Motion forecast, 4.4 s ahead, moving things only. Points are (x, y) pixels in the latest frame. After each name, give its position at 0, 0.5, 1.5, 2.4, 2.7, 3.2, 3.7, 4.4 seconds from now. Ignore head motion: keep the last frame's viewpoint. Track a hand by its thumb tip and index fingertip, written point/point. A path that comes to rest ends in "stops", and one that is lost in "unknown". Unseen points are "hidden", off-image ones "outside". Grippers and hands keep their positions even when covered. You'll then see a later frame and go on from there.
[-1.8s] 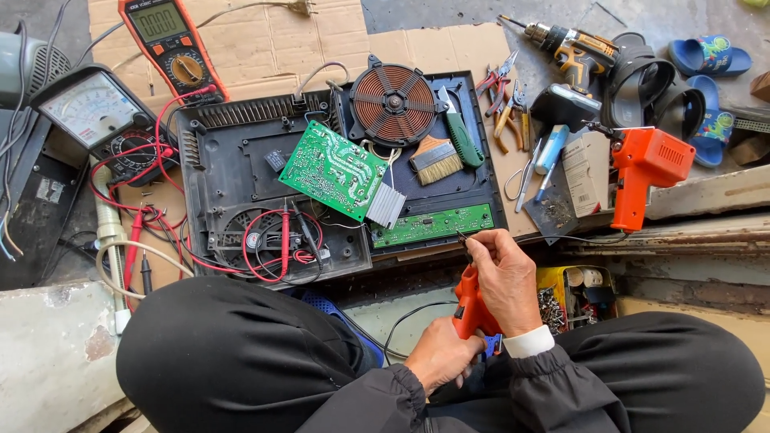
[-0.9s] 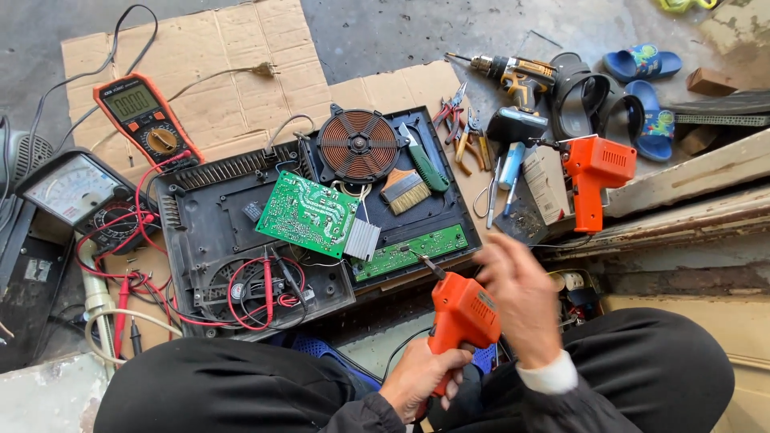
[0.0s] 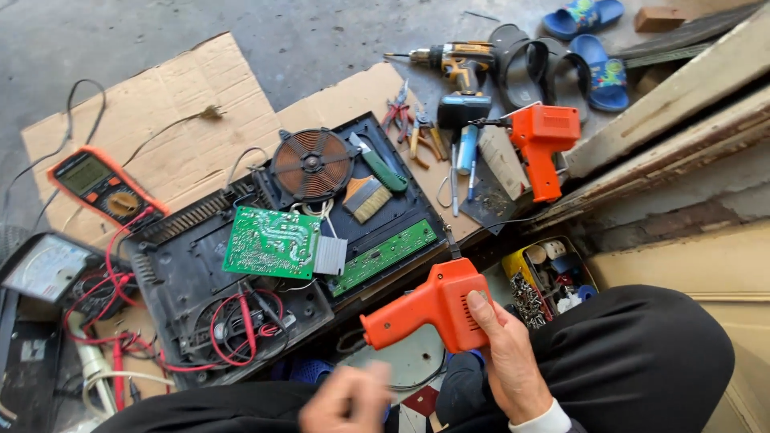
orange soldering gun: (443, 308) (428, 304) (430, 269) (407, 323) stops
orange and blue handled screwdriver: hidden hidden (498, 357) (610, 299) (590, 296) (583, 295) (583, 294) (575, 294)
left hand: (381, 363)/(391, 398) (443, 289)/(447, 291) (452, 270)/(457, 271) (451, 318)/(400, 274) stops
right hand: (474, 296)/(455, 292) (488, 335)/(499, 296) (497, 370)/(503, 365) (654, 323)/(661, 303) (628, 317)/(637, 297) (624, 317)/(628, 297) (625, 315)/(631, 297) (606, 332)/(616, 309)

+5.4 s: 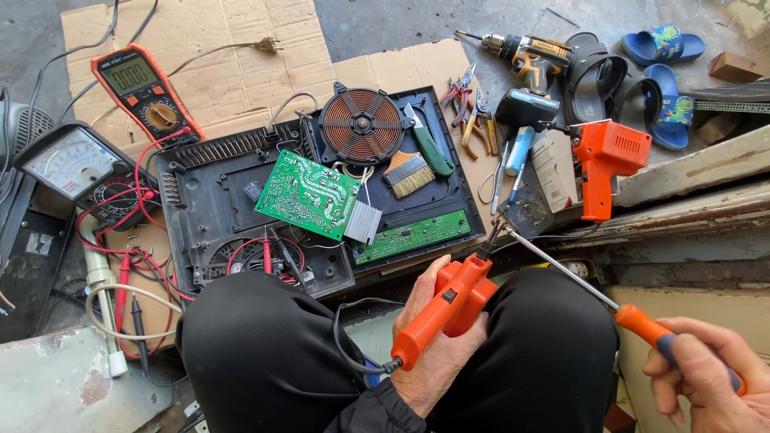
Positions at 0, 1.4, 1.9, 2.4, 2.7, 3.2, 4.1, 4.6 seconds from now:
orange soldering gun: (449, 304) (453, 311) (450, 304) (463, 306) (462, 309) (463, 314) (463, 307) (456, 304)
right hand: (685, 340)/(660, 323) (644, 319)/(615, 333) (616, 324)/(644, 298) (624, 334)/(645, 311) (632, 320)/(654, 299) (631, 350)/(624, 335) (619, 330)/(632, 310) (623, 326)/(612, 331)

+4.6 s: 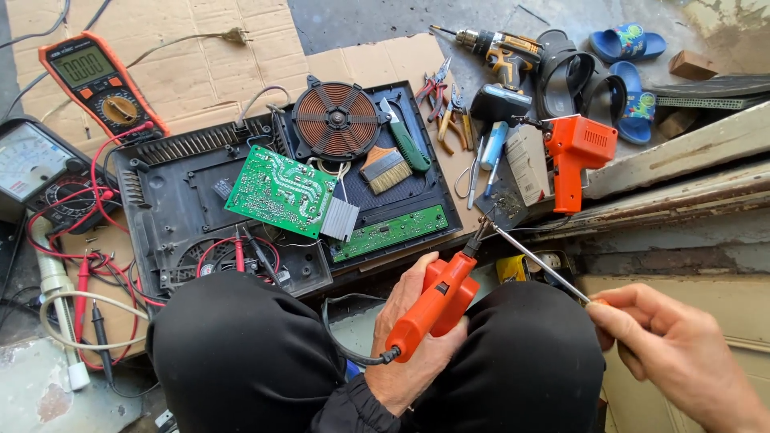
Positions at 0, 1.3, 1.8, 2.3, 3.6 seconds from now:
orange soldering gun: (437, 298) (438, 296) (429, 288) (380, 270) (416, 154)
orange and blue handled screwdriver: (591, 303) (596, 310) (581, 286) (478, 142) (445, 127)
left hand: (461, 318)/(437, 255) (465, 313)/(438, 253) (463, 300)/(427, 248) (418, 274)/(405, 249) (427, 151)/(418, 162)
right hand: (596, 313)/(586, 318) (597, 312)/(589, 317) (579, 305)/(574, 276) (480, 158)/(479, 142) (457, 269)/(450, 263)

